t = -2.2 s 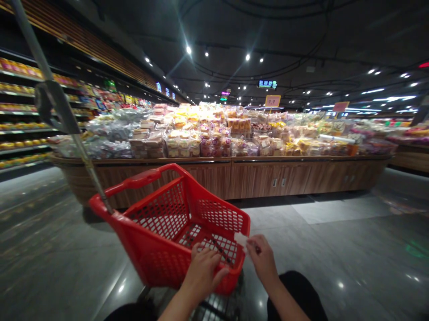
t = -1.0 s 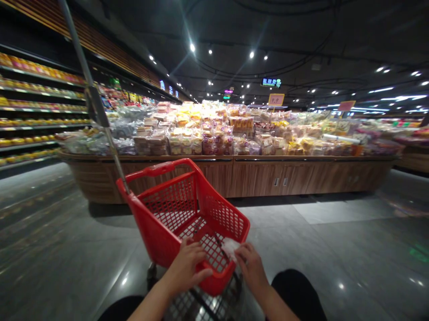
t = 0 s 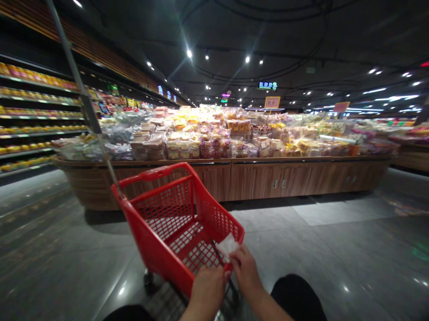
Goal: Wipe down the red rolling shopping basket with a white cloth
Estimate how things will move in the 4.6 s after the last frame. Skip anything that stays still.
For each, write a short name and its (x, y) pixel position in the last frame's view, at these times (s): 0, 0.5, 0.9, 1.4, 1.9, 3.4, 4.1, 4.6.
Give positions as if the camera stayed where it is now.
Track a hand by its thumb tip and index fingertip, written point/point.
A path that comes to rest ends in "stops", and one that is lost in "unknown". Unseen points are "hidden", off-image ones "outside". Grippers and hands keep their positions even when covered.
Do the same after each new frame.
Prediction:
red rolling shopping basket with flag: (182, 230) (183, 230) (185, 230) (186, 230) (188, 232) (194, 226) stops
white cloth: (227, 246) (224, 253) (247, 227) (232, 232) (233, 233) (223, 236) (220, 242) (212, 249)
left hand: (225, 271)/(221, 278) (219, 278)/(215, 284) (214, 282)/(210, 289) (206, 289)/(202, 297) (198, 295)/(193, 305) (216, 272)/(211, 281) (208, 276)/(201, 284) (196, 284)/(186, 290)
right hand: (236, 255)/(229, 257) (232, 262)/(226, 264) (252, 230)/(249, 230) (241, 238)/(238, 241) (240, 232)/(237, 233) (232, 241)/(229, 243) (226, 243)/(223, 248) (220, 247)/(216, 254)

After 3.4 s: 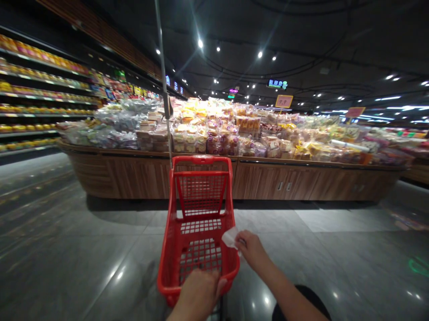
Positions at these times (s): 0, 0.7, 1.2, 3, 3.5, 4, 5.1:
white cloth: (231, 238) (227, 245) (219, 251) (214, 236) (207, 241) hidden (231, 215)
left hand: (223, 277)/(216, 285) (214, 281)/(205, 288) (201, 289)/(189, 293) (198, 272)/(194, 282) (190, 272)/(184, 283) (184, 273)/(178, 285) (193, 255)/(190, 259)
right hand: (240, 244)/(236, 246) (234, 246)/(230, 252) (227, 251)/(223, 258) (223, 242)/(215, 242) (217, 244)/(210, 244) unknown

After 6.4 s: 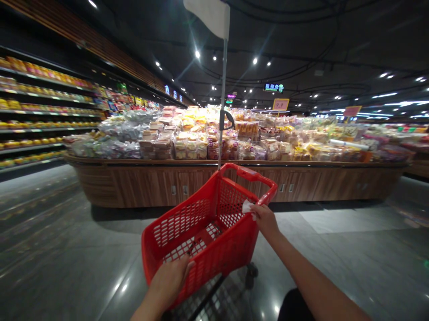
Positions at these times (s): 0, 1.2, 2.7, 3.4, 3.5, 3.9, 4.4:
red rolling shopping basket with flag: (209, 234) (208, 235) (196, 243) stops
white cloth: (248, 208) (238, 219) (249, 219) (254, 224) (247, 230) (256, 227) (270, 203)
left hand: (190, 262)/(187, 269) (190, 261)/(186, 269) (229, 235)/(223, 239) (224, 234)/(219, 239) stops
right hand: (254, 215)/(247, 209) (247, 227)/(238, 220) (262, 230)/(251, 222) (262, 234)/(257, 235) (258, 236)/(253, 238) (264, 231)/(259, 234) (278, 216)/(270, 210)

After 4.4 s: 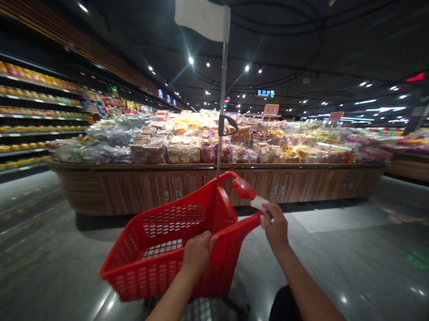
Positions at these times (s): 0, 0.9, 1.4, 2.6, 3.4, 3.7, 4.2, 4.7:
red rolling shopping basket with flag: (188, 244) (186, 246) (186, 247) (183, 243) (182, 239) (183, 241) (187, 232) (189, 230)
white cloth: (259, 204) (251, 211) (247, 209) (230, 229) (250, 217) (233, 230) (243, 200) (227, 203)
left hand: (213, 236)/(209, 242) (207, 239)/(203, 245) (206, 241)/(201, 248) (205, 239)/(201, 245) (193, 238)/(190, 244) (221, 241)/(218, 232) (222, 240)/(215, 239) (227, 235)/(216, 242)
right hand: (266, 216)/(259, 210) (260, 208)/(252, 213) (258, 205)/(249, 209) (241, 242)/(231, 242) (263, 222)/(250, 213) (251, 233)/(237, 229) (251, 204)/(240, 195) (232, 207)/(223, 208)

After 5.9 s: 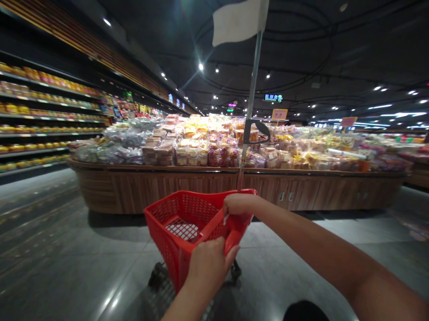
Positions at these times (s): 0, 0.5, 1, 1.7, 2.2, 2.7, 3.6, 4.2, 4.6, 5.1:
red rolling shopping basket with flag: (197, 234) (197, 234) (200, 235) (202, 232) (205, 230) (206, 232) (210, 229) (209, 230) (209, 230) (204, 233)
white cloth: (226, 217) (239, 199) (236, 214) (247, 215) (249, 217) (255, 214) (252, 223) (239, 235) (241, 233) (238, 209)
left hand: (235, 244)/(222, 251) (233, 244)/(221, 252) (234, 244)/(222, 252) (228, 245)/(217, 251) (222, 246)/(212, 251) (215, 249)/(208, 249) (223, 242)/(211, 244) (219, 238)/(209, 246) (217, 238)/(206, 246) (213, 245)/(195, 245)
right hand: (232, 210)/(228, 218) (247, 202)/(243, 207) (243, 219)/(234, 219) (246, 240)/(246, 220) (242, 241)/(248, 222) (255, 220)/(258, 210) (252, 228)/(251, 229) (235, 243)/(232, 237) (245, 239)/(240, 237) (246, 215)/(239, 216)

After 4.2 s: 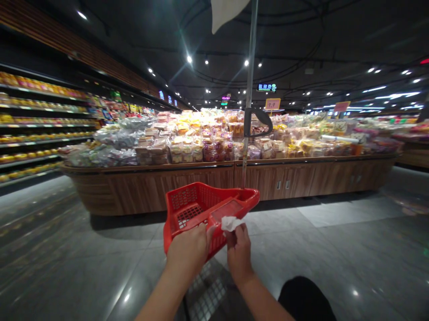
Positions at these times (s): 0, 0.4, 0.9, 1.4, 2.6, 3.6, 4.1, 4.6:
white cloth: (231, 224) (234, 222) (231, 200) (230, 202) (200, 218) (236, 213) (239, 218) (218, 226)
left hand: (212, 227)/(203, 237) (209, 228)/(201, 236) (207, 235)/(191, 237) (206, 236)/(191, 237) (208, 236)/(192, 237) (200, 237)/(189, 232) (189, 232)/(181, 226) (212, 217)/(210, 206)
right hand: (228, 231)/(225, 226) (238, 227)/(233, 226) (239, 205)/(231, 206) (237, 205)/(229, 207) (210, 211)/(205, 219) (246, 217)/(241, 223) (242, 226)/(236, 215) (221, 231)/(209, 224)

